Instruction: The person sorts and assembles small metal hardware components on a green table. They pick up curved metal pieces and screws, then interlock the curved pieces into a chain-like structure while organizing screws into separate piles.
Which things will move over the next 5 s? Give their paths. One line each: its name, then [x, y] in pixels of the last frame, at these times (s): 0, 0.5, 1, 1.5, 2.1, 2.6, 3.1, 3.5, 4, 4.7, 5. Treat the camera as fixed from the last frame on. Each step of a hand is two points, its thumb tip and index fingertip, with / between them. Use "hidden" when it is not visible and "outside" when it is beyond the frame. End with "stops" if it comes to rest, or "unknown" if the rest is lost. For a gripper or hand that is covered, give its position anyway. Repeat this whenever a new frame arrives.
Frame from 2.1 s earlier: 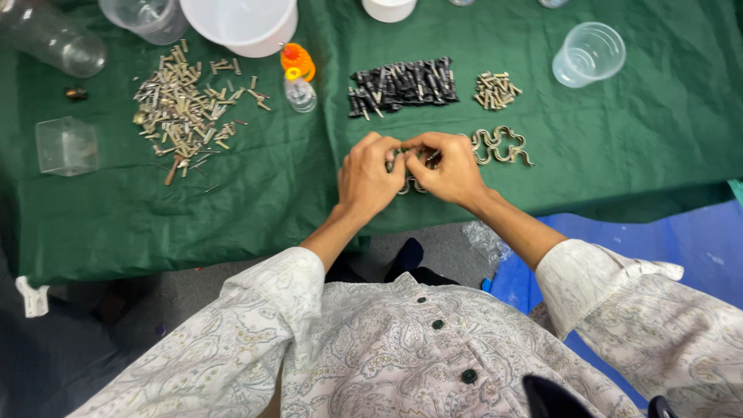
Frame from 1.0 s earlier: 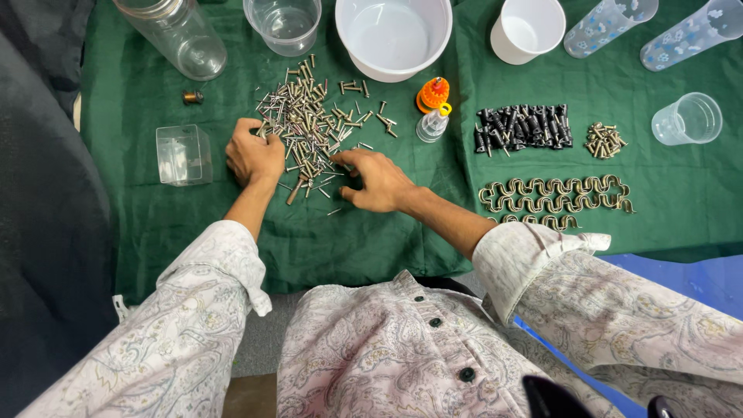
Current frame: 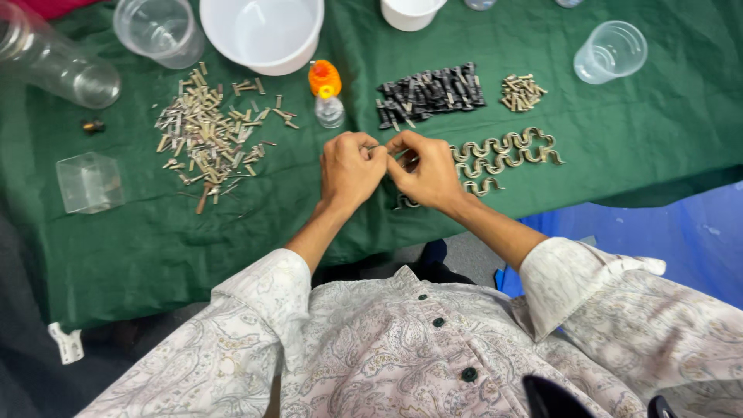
curved metal clip: [382, 152] [467, 134] [452, 170] [446, 165] [436, 174] [397, 208] hidden hidden hidden hidden hidden
left hand: [376, 147]/[374, 146] [452, 138]/[449, 128] [436, 179]/[442, 154] [430, 168]/[426, 159] [426, 171]/[421, 164] [350, 169]/[347, 167] [251, 171]/[239, 158] [245, 167]/[242, 152] [196, 127]/[171, 96] [207, 147]/[208, 139] [235, 155]/[234, 151]
right hand: [386, 157]/[390, 150] [464, 145]/[466, 137] [460, 169]/[454, 166] [458, 162]/[454, 157] [450, 160]/[444, 154] [362, 170]/[356, 161] [288, 194]/[273, 165] [278, 190]/[252, 138] [252, 158]/[237, 137] [263, 152]/[250, 140] [263, 145]/[261, 139]

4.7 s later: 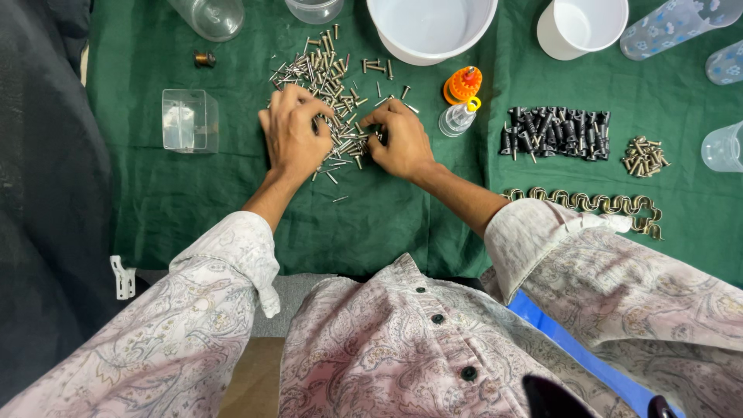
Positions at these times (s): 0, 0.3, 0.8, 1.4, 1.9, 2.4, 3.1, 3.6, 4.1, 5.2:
bunch of small silver screws: hidden hidden hidden hidden [404, 151] [395, 137] [397, 143] [399, 147] [403, 154] [412, 147]
left hand: [324, 125]/[329, 117] [346, 137]/[348, 134] [337, 134]/[342, 129] [360, 146]/[357, 142] [395, 140]/[383, 138] [339, 149]/[341, 143] [344, 155]/[341, 154] [350, 142]/[347, 138] [346, 143]/[344, 142] [404, 138]/[395, 135]
right hand: [374, 140]/[364, 126] [374, 134]/[373, 127] [393, 127]/[383, 117] [387, 139]/[388, 136] [409, 140]/[398, 140] [376, 143]/[375, 136] [364, 133]/[369, 141] [386, 117]/[376, 133] [391, 127]/[382, 141] [409, 123]/[398, 132]

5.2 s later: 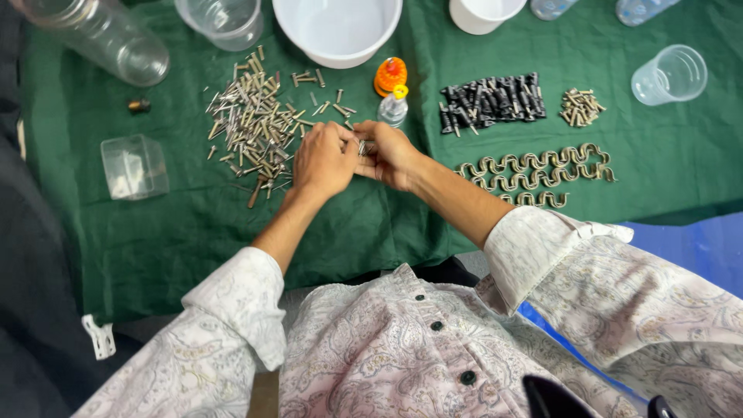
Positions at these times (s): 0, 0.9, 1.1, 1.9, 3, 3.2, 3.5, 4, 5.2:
bunch of small silver screws: [365, 147] [411, 138] [423, 137] [425, 145] [480, 137] [480, 137] [492, 129] [532, 79] [536, 46]
left hand: [354, 140]/[345, 138] [413, 148]/[402, 137] [426, 146]/[417, 134] [420, 150]/[414, 140] [475, 140]/[487, 125] [474, 136]/[484, 125] [485, 124]/[492, 113] [522, 75]/[519, 75] [506, 65]/[511, 43]
right hand: [357, 125]/[349, 135] [421, 105]/[388, 127] [437, 110]/[405, 126] [419, 123]/[405, 134] [479, 103]/[458, 122] [485, 100]/[452, 116] [492, 83]/[471, 103] [532, 76]/[520, 63] [534, 51]/[529, 29]

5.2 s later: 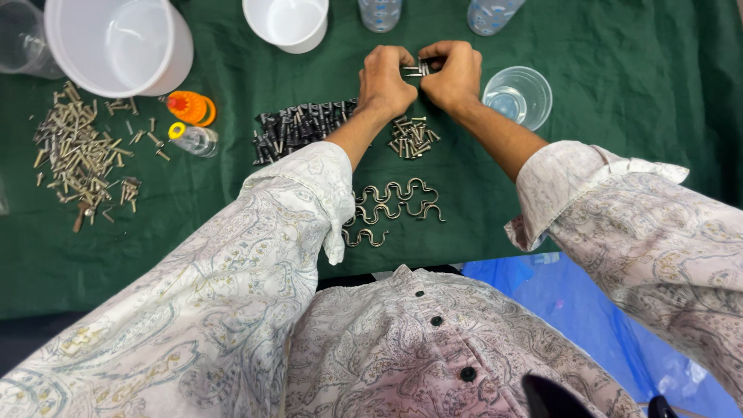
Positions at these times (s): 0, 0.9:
bunch of small silver screws: [418, 69] [465, 93]
left hand: [403, 84]/[407, 63] [283, 138]/[282, 120]
right hand: [428, 74]/[424, 53] [291, 127]/[287, 109]

